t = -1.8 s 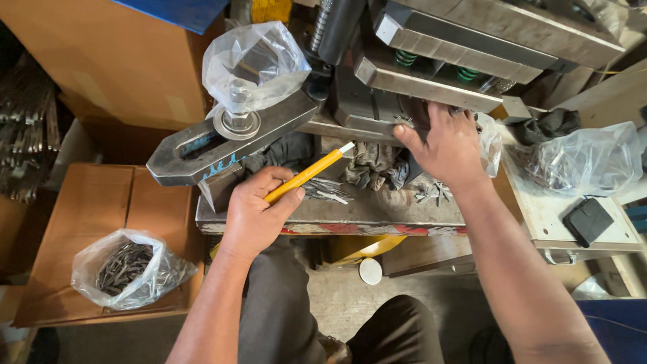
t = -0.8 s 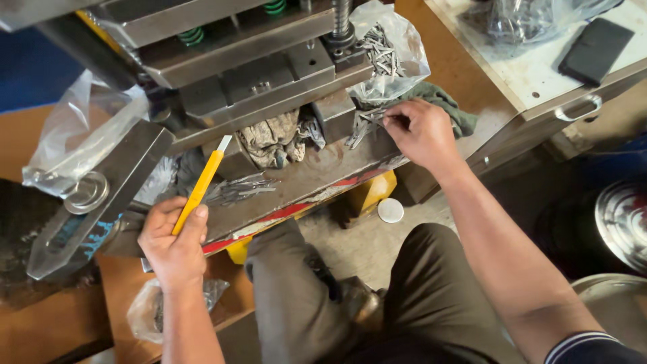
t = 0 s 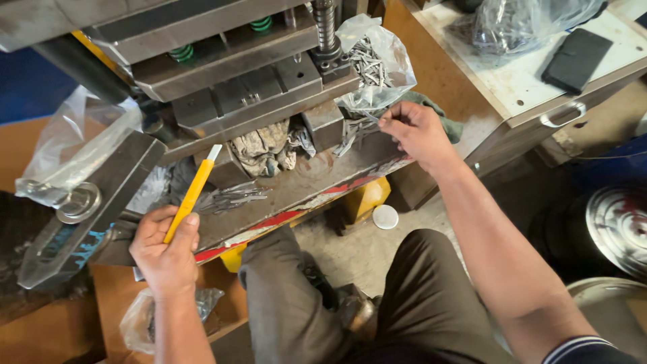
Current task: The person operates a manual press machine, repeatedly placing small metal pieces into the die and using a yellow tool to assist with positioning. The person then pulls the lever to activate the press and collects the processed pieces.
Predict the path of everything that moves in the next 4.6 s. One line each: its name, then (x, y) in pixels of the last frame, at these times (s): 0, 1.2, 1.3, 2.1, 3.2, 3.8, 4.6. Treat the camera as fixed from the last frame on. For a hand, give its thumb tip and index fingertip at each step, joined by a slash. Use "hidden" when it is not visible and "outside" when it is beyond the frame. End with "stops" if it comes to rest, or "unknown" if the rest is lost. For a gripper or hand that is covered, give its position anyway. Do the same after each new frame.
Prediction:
yellow tool with metal tip: (194, 192) (191, 192) (188, 194) (184, 196) (213, 114) (229, 97) (238, 98)
left hand: (193, 217)/(178, 210) (193, 215)/(185, 207) (191, 216)/(182, 208) (188, 218)/(178, 211) (211, 138)/(205, 134) (223, 112)/(220, 109) (232, 117)/(227, 114)
right hand: (383, 123)/(385, 124) (221, 108)/(234, 48) (220, 107)/(234, 47) (242, 115)/(258, 43) (248, 121)/(254, 62) (251, 121)/(260, 62) (264, 126)/(261, 76)

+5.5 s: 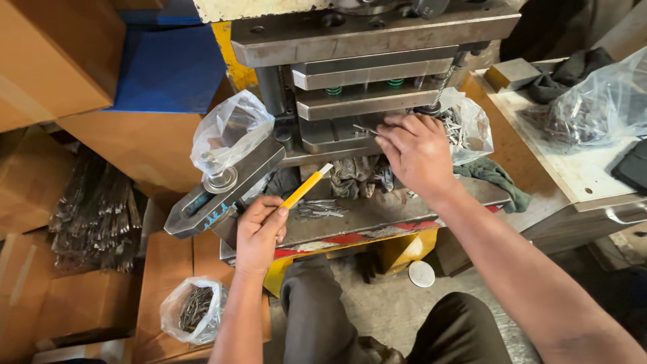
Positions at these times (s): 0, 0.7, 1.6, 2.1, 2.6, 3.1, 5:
yellow tool with metal tip: (305, 187) (296, 189) (288, 193) (288, 191) (290, 191) (293, 190) hidden
small thin metal strip: (365, 129) (365, 126) hidden hidden hidden (347, 129) hidden
left hand: (282, 210)/(282, 204) (282, 209)/(281, 204) (282, 209)/(281, 203) (281, 208)/(280, 202) (282, 209)/(281, 202) (282, 209)/(281, 202) (312, 207)/(310, 197)
right hand: (379, 138)/(379, 130) (386, 136)/(377, 135) (337, 122)/(361, 94) (346, 132)/(374, 92) (337, 146)/(361, 93) (359, 183)/(369, 146) (367, 186)/(368, 191)

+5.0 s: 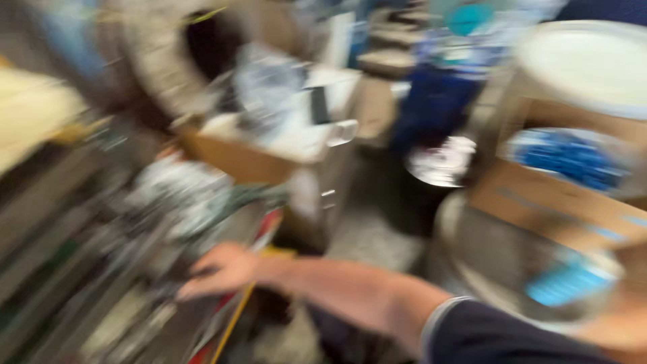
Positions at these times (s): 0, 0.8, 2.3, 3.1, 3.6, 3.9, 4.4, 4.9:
yellow tool with metal tip: hidden (111, 329) outside outside outside outside outside outside
small thin metal strip: hidden hidden hidden (151, 263) (205, 244) (208, 247) (216, 247) (249, 244)
left hand: (174, 345)/(164, 340) outside outside outside outside outside outside outside
right hand: (185, 298)/(200, 288) (236, 293)/(249, 287) (152, 297)/(123, 268) (172, 259)/(167, 253) (223, 247)/(223, 250) (228, 249)/(228, 251) (235, 252)/(235, 254) (262, 240)/(263, 238)

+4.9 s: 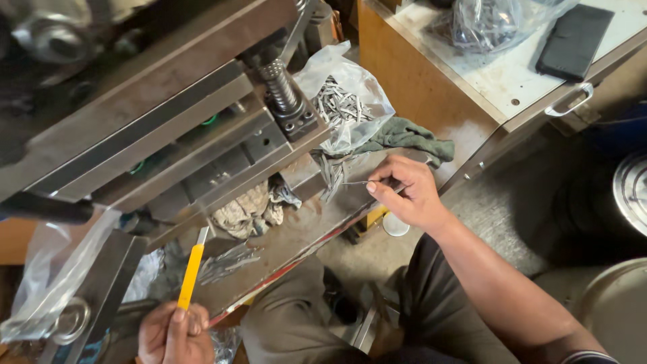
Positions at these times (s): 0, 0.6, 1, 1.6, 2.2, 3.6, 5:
yellow tool with metal tip: (192, 272) (185, 299) (195, 294) (194, 257) (177, 189) (199, 181) (197, 270)
small thin metal strip: (355, 183) (361, 169) (364, 161) hidden hidden hidden hidden
small thin metal strip: hidden hidden hidden hidden (339, 159) (337, 173) hidden
left hand: (178, 315)/(177, 312) (173, 328)/(193, 344) (181, 336)/(186, 330) (184, 301)/(178, 292) (170, 216)/(168, 214) (192, 189)/(193, 192) (199, 292)/(190, 285)
right hand: (372, 187)/(374, 184) (374, 182)/(379, 185) (384, 162)/(382, 165) (363, 104)/(363, 84) (352, 159)/(349, 155) (347, 179)/(351, 171) (226, 206)/(208, 148)

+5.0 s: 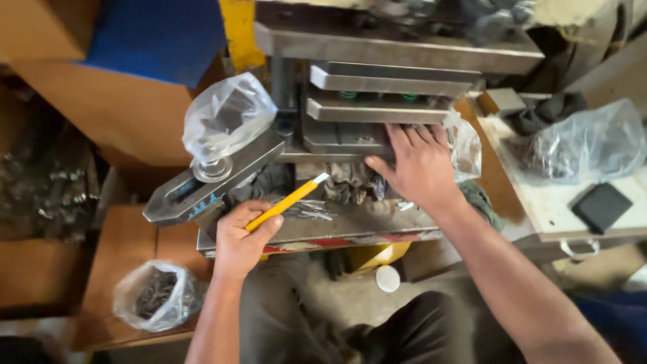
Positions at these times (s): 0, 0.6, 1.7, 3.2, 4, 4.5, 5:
yellow tool with metal tip: (286, 202) (286, 199) (289, 197) (288, 197) (296, 193) (288, 199) (286, 198)
small thin metal strip: hidden (387, 130) (368, 132) stops
left hand: (277, 220)/(272, 211) (280, 216)/(274, 206) (282, 216)/(276, 205) (283, 215)/(279, 205) (288, 211)/(281, 200) (279, 217)/(270, 206) (278, 216)/(269, 204)
right hand: (369, 163)/(389, 119) (400, 143)/(397, 140) (389, 171)/(402, 133) (359, 117)/(386, 93) (403, 157)/(412, 132) (433, 201)/(438, 183) (425, 204)/(434, 180)

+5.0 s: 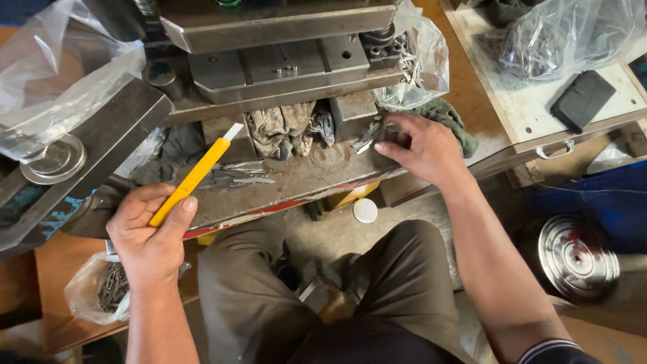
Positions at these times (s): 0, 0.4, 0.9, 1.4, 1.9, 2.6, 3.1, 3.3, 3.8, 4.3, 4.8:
yellow tool with metal tip: (196, 176) (198, 176) (197, 175) (199, 175) (193, 169) (186, 176) (185, 179) (183, 180) (181, 181) (183, 179) (188, 178)
small thin metal strip: hidden hidden hidden (352, 179) (339, 90) hidden hidden hidden hidden hidden hidden
right hand: (378, 151)/(387, 118) (378, 156)/(384, 124) (350, 177)/(360, 149) (362, 181)/(360, 173) (353, 134)/(355, 111) (256, 78)/(270, 14) (252, 67)/(277, 10) (256, 65)/(283, 12) (261, 64)/(282, 11) (271, 74)/(289, 7) (275, 69)/(299, 5)

